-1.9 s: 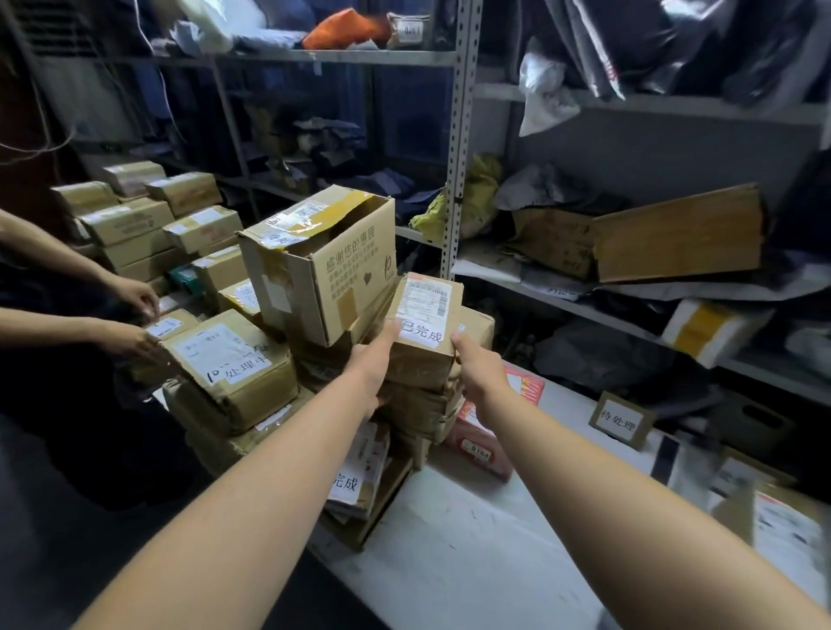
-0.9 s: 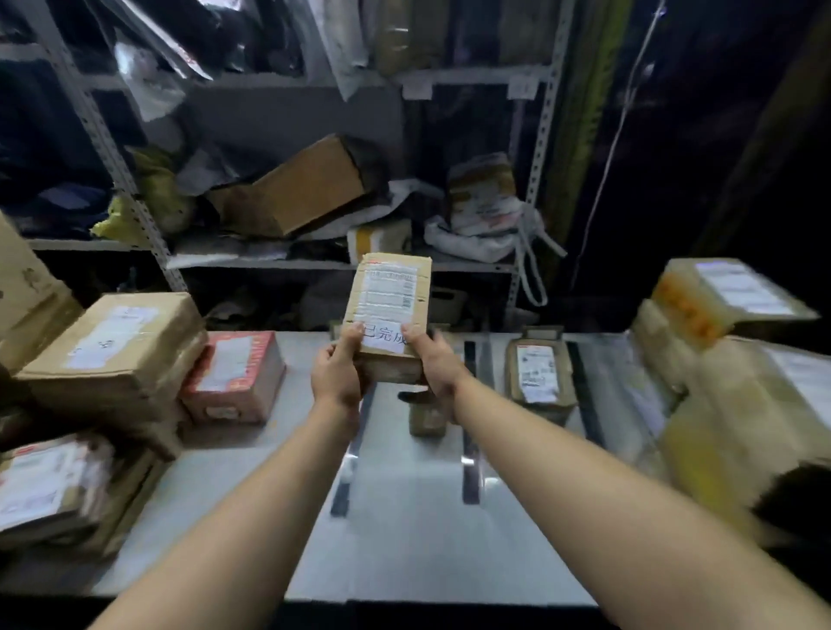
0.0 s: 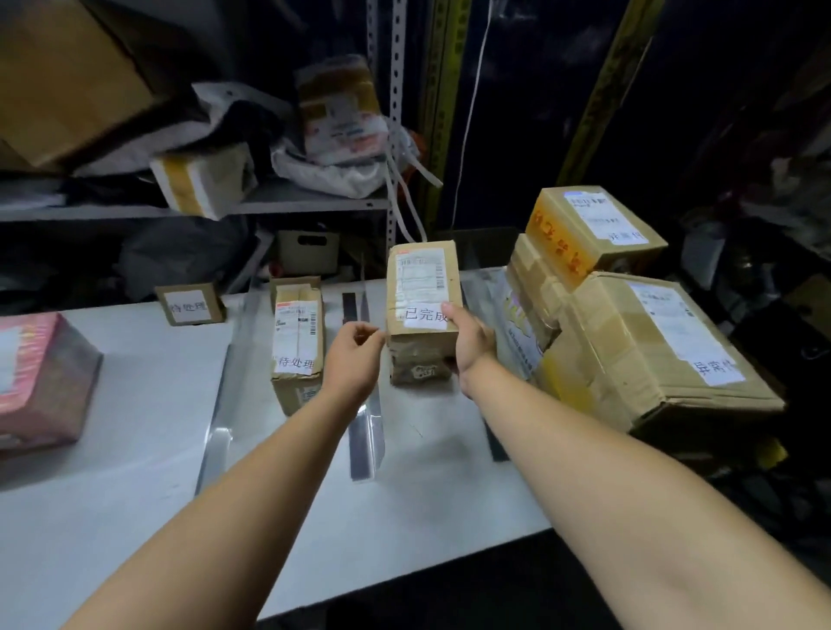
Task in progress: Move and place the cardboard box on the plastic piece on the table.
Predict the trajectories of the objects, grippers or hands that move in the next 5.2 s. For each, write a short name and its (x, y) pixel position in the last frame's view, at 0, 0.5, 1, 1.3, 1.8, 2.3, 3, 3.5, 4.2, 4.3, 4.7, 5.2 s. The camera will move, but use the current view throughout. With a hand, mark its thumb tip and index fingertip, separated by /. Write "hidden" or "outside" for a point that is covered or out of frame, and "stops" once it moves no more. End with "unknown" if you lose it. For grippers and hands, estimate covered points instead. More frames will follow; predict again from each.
small brown cardboard box with white label: (423, 301) (374, 284) (298, 295) (302, 295) (377, 281) (411, 283) (417, 302) stops
pink box: (42, 379) (42, 379) (42, 379) (42, 379) (42, 379) (42, 379) (42, 379) (42, 379) (42, 379) (42, 379) (13, 384) (20, 411)
left hand: (383, 332)/(382, 334) (280, 282)/(289, 277) (215, 297)/(217, 283) (241, 290)/(245, 275) (310, 285)/(321, 282) (368, 299)/(379, 299) (386, 302)/(396, 298) (208, 358)/(224, 357) outside outside outside outside
right hand: (441, 308)/(436, 310) (389, 282)/(380, 287) (302, 288)/(300, 300) (309, 289)/(305, 300) (395, 275)/(386, 288) (440, 281)/(439, 289) (434, 298)/(450, 301) (243, 344)/(227, 340) outside/(7, 407) outside/(32, 392) outside/(20, 397) (3, 425)/(30, 418)

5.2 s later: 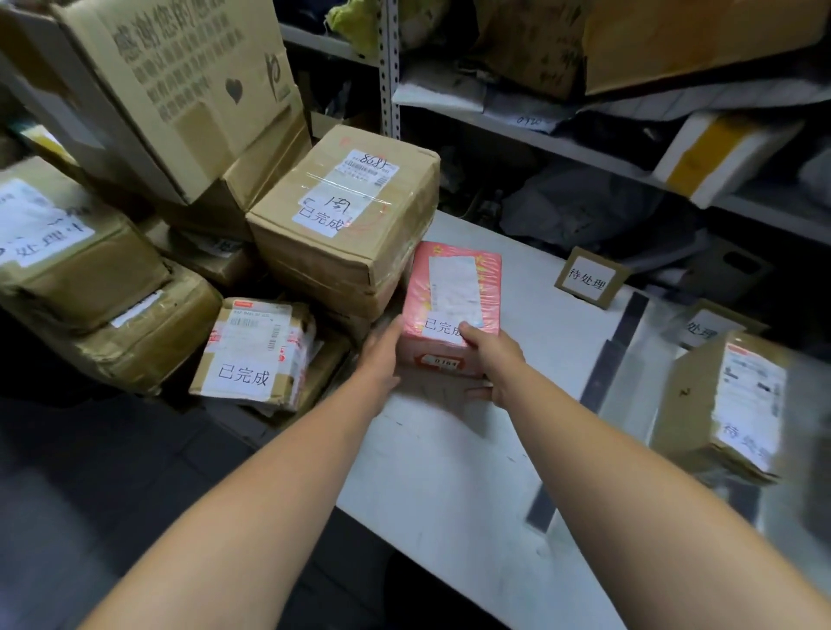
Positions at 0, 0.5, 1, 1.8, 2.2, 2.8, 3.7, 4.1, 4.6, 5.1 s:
pink box: (451, 309) (456, 378) (467, 427) (764, 349) outside outside outside outside outside outside
left hand: (404, 316)/(400, 322) (427, 364)/(441, 391) (445, 428)/(453, 450) (689, 337)/(706, 365) outside outside outside outside outside outside
right hand: (461, 327)/(470, 327) (478, 410)/(482, 414) (506, 426)/(502, 446) outside/(774, 367) outside outside outside outside outside outside

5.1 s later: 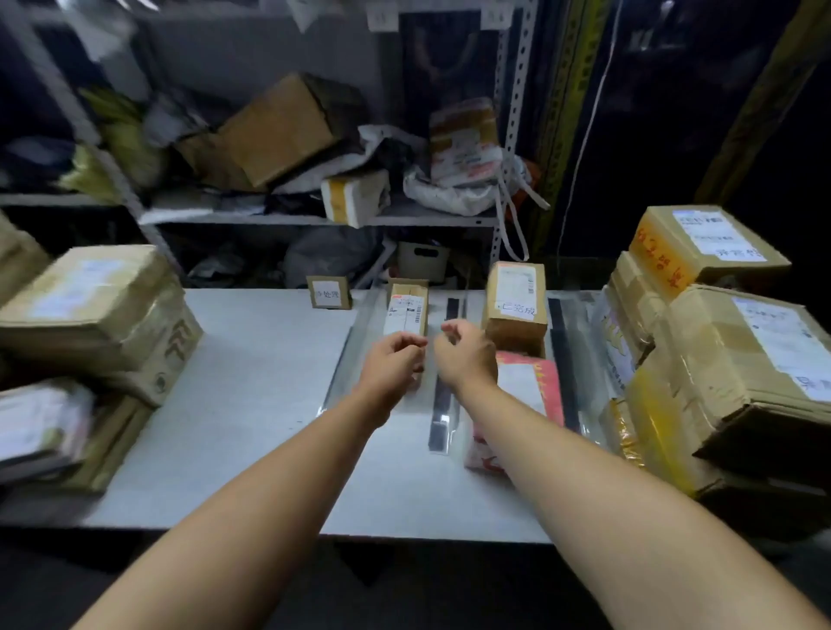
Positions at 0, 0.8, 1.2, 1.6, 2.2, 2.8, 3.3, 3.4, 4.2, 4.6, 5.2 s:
large taped brown cardboard box: (93, 305) (93, 305) (93, 305) (117, 310) (232, 256) (485, 275) (526, 324) (528, 326) (525, 383) (525, 377) (531, 375)
left hand: (416, 358)/(430, 350) outside (1, 372)/(9, 362) (10, 355)/(20, 351) (122, 271)/(158, 285) (425, 297)/(435, 304) (480, 337)/(498, 354) (479, 332)/(501, 351) (491, 361)/(481, 338) (492, 365)/(479, 340) (364, 329)/(362, 311)
right hand: (442, 334)/(440, 323) (62, 329)/(110, 342) (83, 314)/(117, 338) (109, 314)/(108, 323) (230, 281)/(223, 288) (522, 303)/(505, 307) (582, 355)/(550, 358) (585, 356)/(553, 360) (584, 421)/(562, 430) (595, 404)/(576, 416) (402, 299)/(399, 294)

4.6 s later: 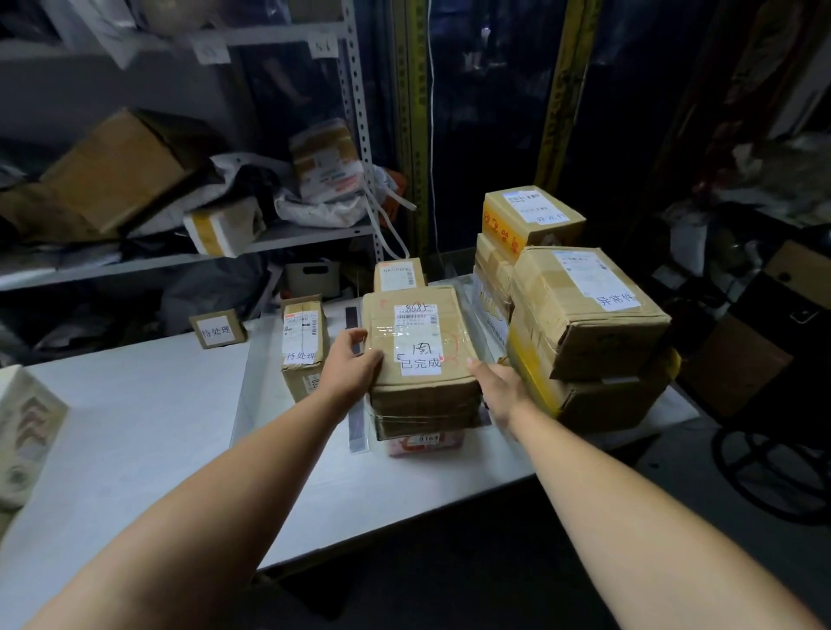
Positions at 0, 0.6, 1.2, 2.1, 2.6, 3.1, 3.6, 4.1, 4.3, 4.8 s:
long white box with yellowish tape: (26, 431) (26, 431) (26, 431) (26, 431) (16, 435) (70, 402) (104, 286) (293, 281) (329, 249) (387, 218)
left hand: (380, 349)/(366, 331) (247, 345)/(242, 330) outside outside outside outside (2, 292)/(21, 288) (196, 297)/(262, 309) (257, 254)/(302, 270) (334, 204)/(360, 218)
right hand: (471, 359)/(461, 375) (276, 307)/(273, 304) outside (3, 469)/(23, 470) (29, 430)/(47, 445) (62, 383)/(33, 421) (66, 299)/(83, 305) (270, 292)/(270, 302) (328, 256)/(326, 271) (406, 204)/(390, 230)

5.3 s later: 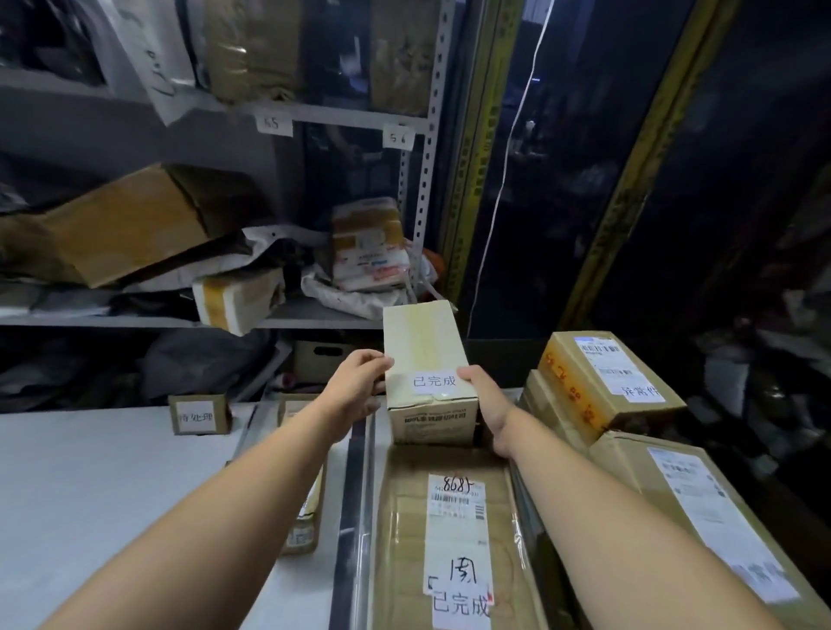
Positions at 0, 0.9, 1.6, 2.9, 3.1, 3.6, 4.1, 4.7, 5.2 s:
small flat box with red and white tape: outside outside outside outside outside outside (118, 442) (474, 506) (467, 515)
left hand: (392, 363)/(393, 367) (399, 413)/(389, 397) (133, 501)/(145, 472) outside outside outside (58, 465)/(121, 481) (362, 487)/(372, 502) (404, 489)/(422, 489)
right hand: (461, 370)/(439, 393) (470, 388)/(476, 376) (175, 464)/(173, 441) outside outside outside (231, 414)/(217, 441) (492, 491)/(477, 493) (493, 493)/(496, 506)

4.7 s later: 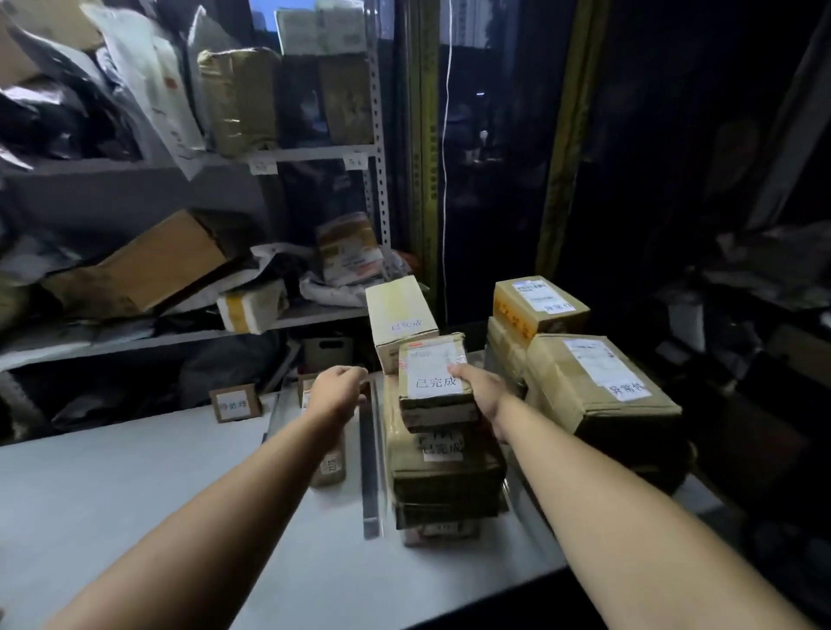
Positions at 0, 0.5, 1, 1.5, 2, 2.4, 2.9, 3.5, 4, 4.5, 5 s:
small flat box with red and white tape: (436, 379) (434, 389) (426, 418) stops
flat brown cardboard box with white label: outside outside outside outside outside outside outside (136, 413) (395, 359) (430, 368) (435, 369)
left hand: (361, 372)/(369, 380) (387, 368)/(398, 365) (371, 362)/(384, 355) outside outside outside outside (84, 435)/(122, 437) (339, 365)/(363, 377) (351, 378)/(359, 366) (366, 379)/(374, 368)
right hand: (447, 369)/(441, 379) (450, 374)/(457, 389) (402, 352)/(412, 339) outside outside outside outside (163, 417)/(166, 433) (433, 356)/(424, 369) (471, 354)/(469, 368) (478, 361)/(485, 371)

